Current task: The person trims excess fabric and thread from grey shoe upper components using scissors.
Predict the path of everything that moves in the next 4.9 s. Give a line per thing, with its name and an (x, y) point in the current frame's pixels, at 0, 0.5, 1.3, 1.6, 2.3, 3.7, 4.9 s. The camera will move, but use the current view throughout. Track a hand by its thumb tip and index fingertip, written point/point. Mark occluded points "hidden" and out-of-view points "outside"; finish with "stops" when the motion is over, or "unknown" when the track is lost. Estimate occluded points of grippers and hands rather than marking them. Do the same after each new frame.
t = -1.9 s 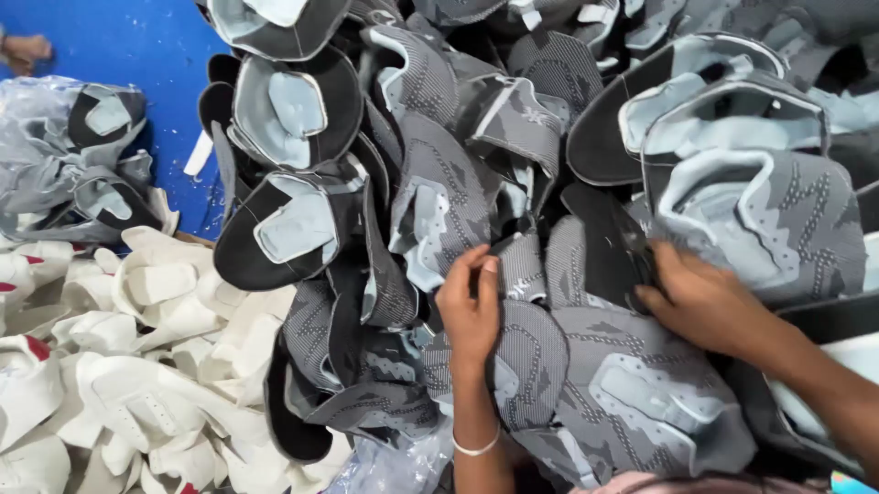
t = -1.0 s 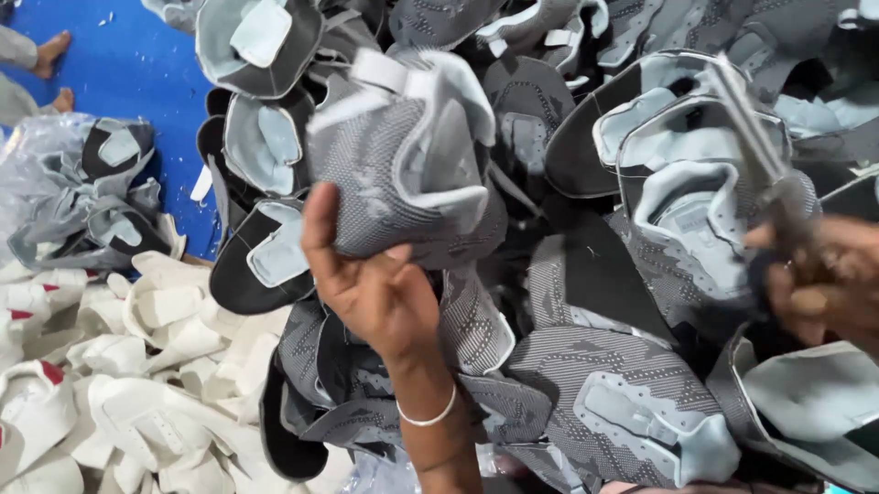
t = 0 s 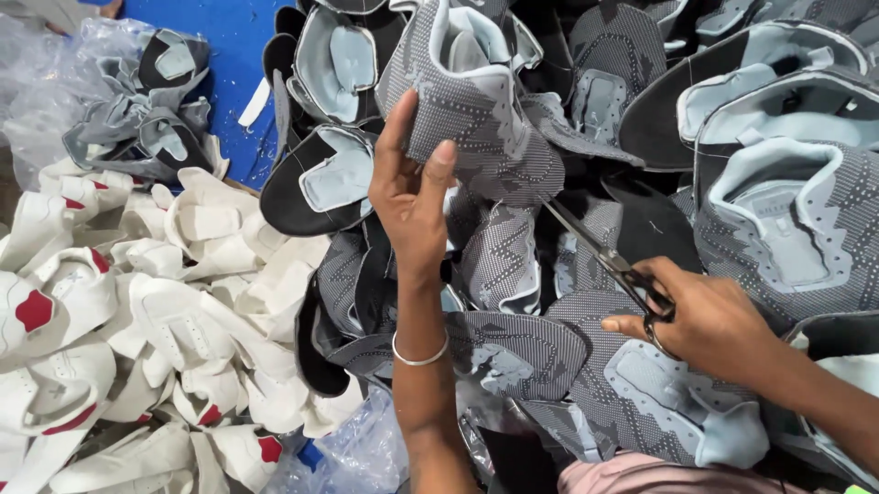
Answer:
large metal scissors with black handles: (618, 265) (575, 265) (570, 265) (571, 261) (609, 293) (592, 276) (556, 269)
grey knit shoe upper with pale blue lining: (467, 110) (451, 156) (444, 170) (439, 182) (461, 167) (464, 114) (408, 183)
left hand: (446, 147)/(407, 98) (411, 215)/(368, 184) (412, 242)/(369, 217) (407, 251)/(364, 226) (417, 236)/(373, 205) (432, 143)/(407, 104) (337, 240)/(312, 214)
right hand: (603, 334)/(639, 276) (627, 278)/(570, 304) (617, 275)/(566, 299) (619, 270)/(567, 295) (662, 318)/(610, 334) (588, 328)/(613, 279) (586, 275)/(554, 302)

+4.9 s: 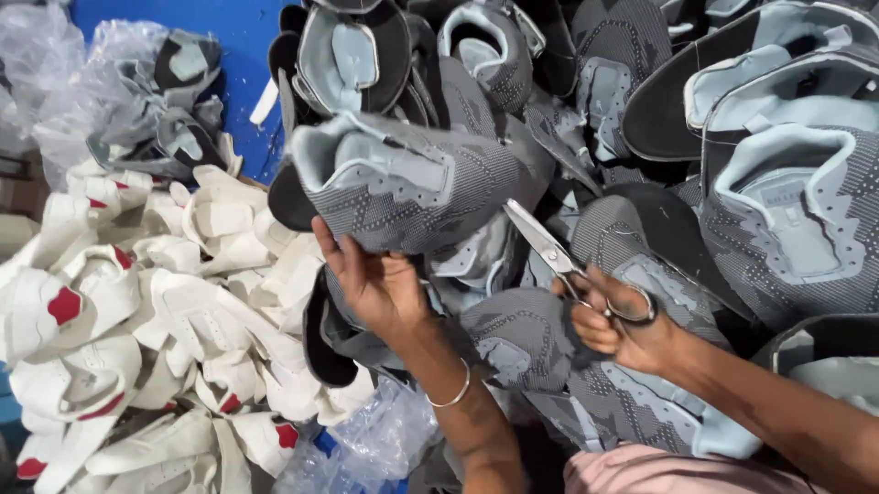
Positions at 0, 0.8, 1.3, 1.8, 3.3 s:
large metal scissors with black handles: (560, 262) (587, 312) (585, 298) (607, 287) (829, 284)
grey knit shoe upper with pale blue lining: (409, 182) (417, 356) (342, 320) (387, 126) (617, 133)
left hand: (341, 242)/(316, 218) (286, 330)/(324, 326) (204, 370)/(233, 320) (322, 106)/(297, 80) (630, 224)/(610, 187)
right hand: (591, 267)/(560, 295) (628, 340)/(593, 349) (609, 358)/(603, 334) (608, 352)/(631, 290) (820, 344)/(849, 307)

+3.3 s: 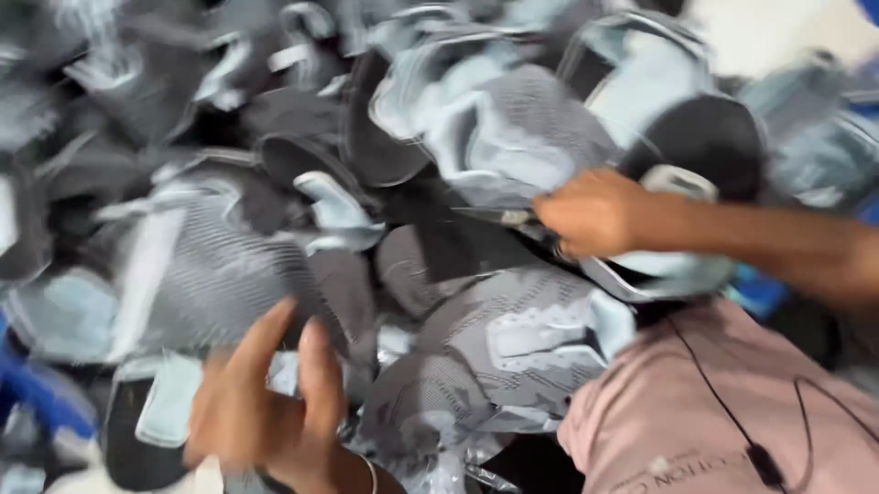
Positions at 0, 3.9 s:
large metal scissors with black handles: (522, 220) (503, 221)
grey knit shoe upper with pale blue lining: (220, 281) (320, 272)
left hand: (308, 331)/(257, 324) (415, 247)/(407, 220)

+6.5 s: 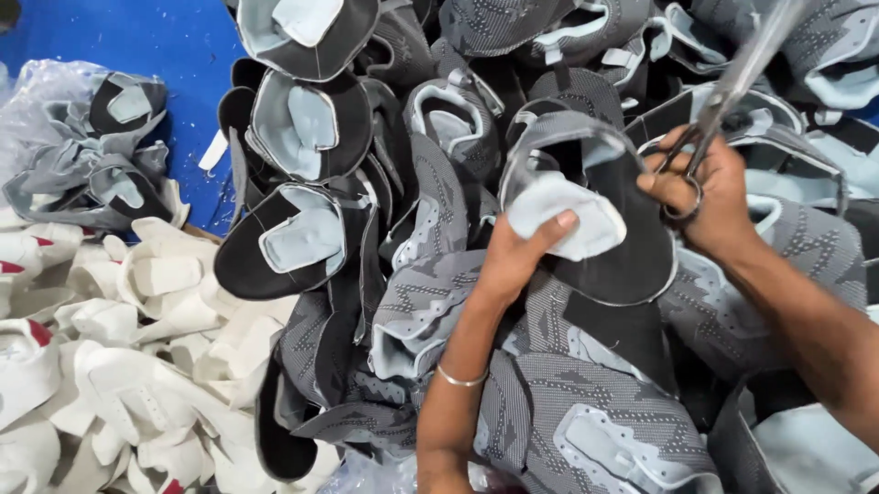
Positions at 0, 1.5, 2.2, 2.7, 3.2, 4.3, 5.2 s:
large metal scissors with black handles: (714, 110) (584, 229) (573, 233) (619, 180) (605, 188) (629, 198) (611, 274)
grey knit shoe upper with pale blue lining: (588, 209) (539, 216) (530, 208) (531, 210) (572, 258) (548, 247) (540, 245)
left hand: (564, 216)/(566, 199) (490, 187)/(485, 188) (489, 196)/(490, 199) (490, 194)/(491, 173) (565, 228)/(559, 205) (537, 225)/(532, 224) (534, 227)/(527, 226)
right hand: (644, 186)/(660, 150) (620, 222)/(603, 266) (596, 256)/(595, 270) (621, 235)/(613, 228) (603, 243)/(598, 214) (636, 238)/(629, 235) (659, 275)/(625, 312)

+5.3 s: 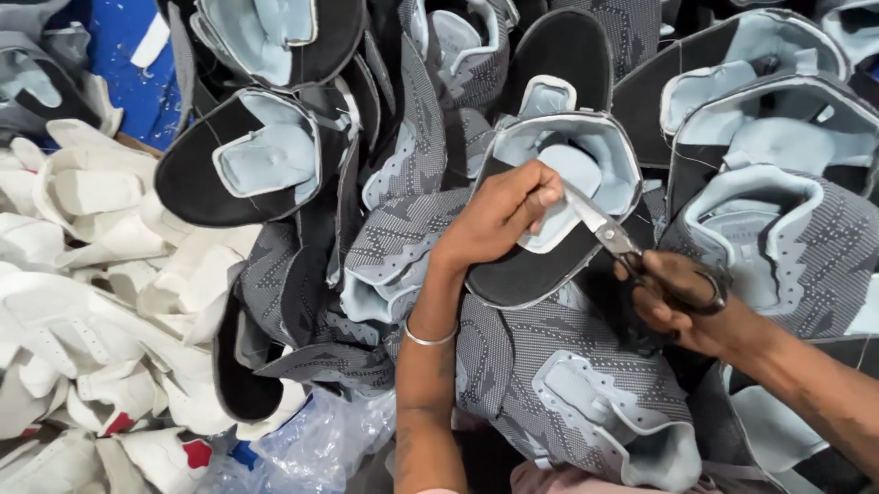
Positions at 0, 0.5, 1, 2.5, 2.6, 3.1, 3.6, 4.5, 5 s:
large metal scissors with black handles: (617, 240) (628, 245) (633, 250) (627, 242) (625, 239) (617, 236) (721, 125) (605, 280) (596, 276)
grey knit shoe upper with pale blue lining: (552, 209) (547, 206) (544, 204) (542, 204) (542, 203) (540, 202) (542, 200) (536, 199) (535, 202)
left hand: (552, 191)/(546, 193) (536, 181)/(528, 168) (534, 176)/(533, 165) (522, 164)/(526, 169) (524, 163)/(530, 171) (520, 166)/(530, 170) (524, 169)/(527, 166) (499, 230)/(491, 230) (497, 237)/(494, 232)
right hand: (662, 255)/(624, 284) (677, 246)/(633, 285) (700, 271)/(640, 284) (621, 289)/(669, 265) (618, 285)/(666, 263) (627, 272)/(663, 255) (644, 196)/(680, 183) (650, 278)/(622, 319) (633, 289)/(613, 316)

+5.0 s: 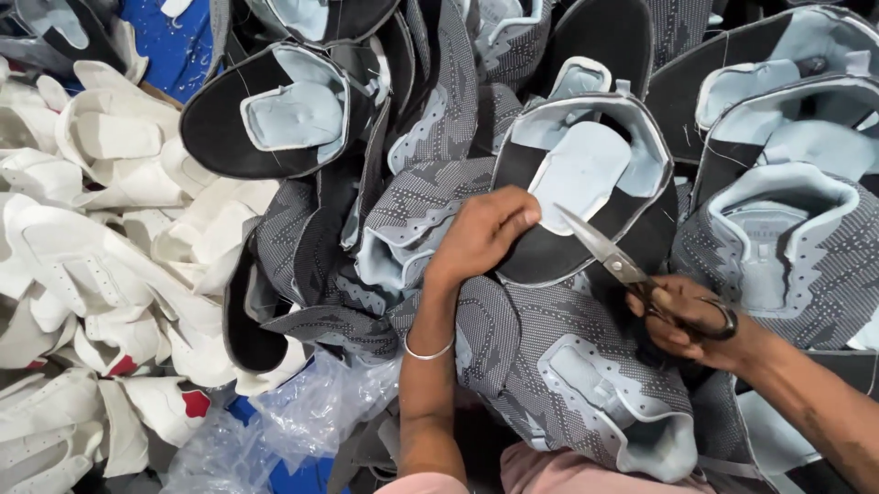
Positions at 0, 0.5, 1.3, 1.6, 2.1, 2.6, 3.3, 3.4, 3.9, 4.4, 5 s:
large metal scissors with black handles: (625, 270) (628, 259) (613, 229) (604, 220) (637, 181) (794, 100) (761, 103) (746, 112) (735, 166) (680, 266) (653, 256)
grey knit shoe upper with pale blue lining: (580, 185) (578, 177) (581, 197) (577, 196) (584, 189) (592, 173) (618, 148) (616, 153) (624, 156) (620, 154) (616, 151)
left hand: (537, 216)/(533, 211) (504, 209)/(508, 211) (509, 126)/(507, 123) (509, 129)/(503, 134) (448, 134)/(441, 129) (642, 230)/(620, 149) (545, 169)/(533, 164) (547, 159)/(539, 145) (596, 185)/(589, 181) (592, 198)/(592, 183) (578, 180)/(548, 184)
right hand: (663, 287)/(637, 312) (684, 286)/(652, 305) (667, 251)/(612, 265) (663, 230)/(599, 266) (652, 221)/(623, 230) (772, 139)/(732, 142) (699, 165)/(714, 156) (694, 169)/(710, 158) (693, 218)/(741, 184) (739, 275)/(674, 302) (685, 285)/(644, 293)

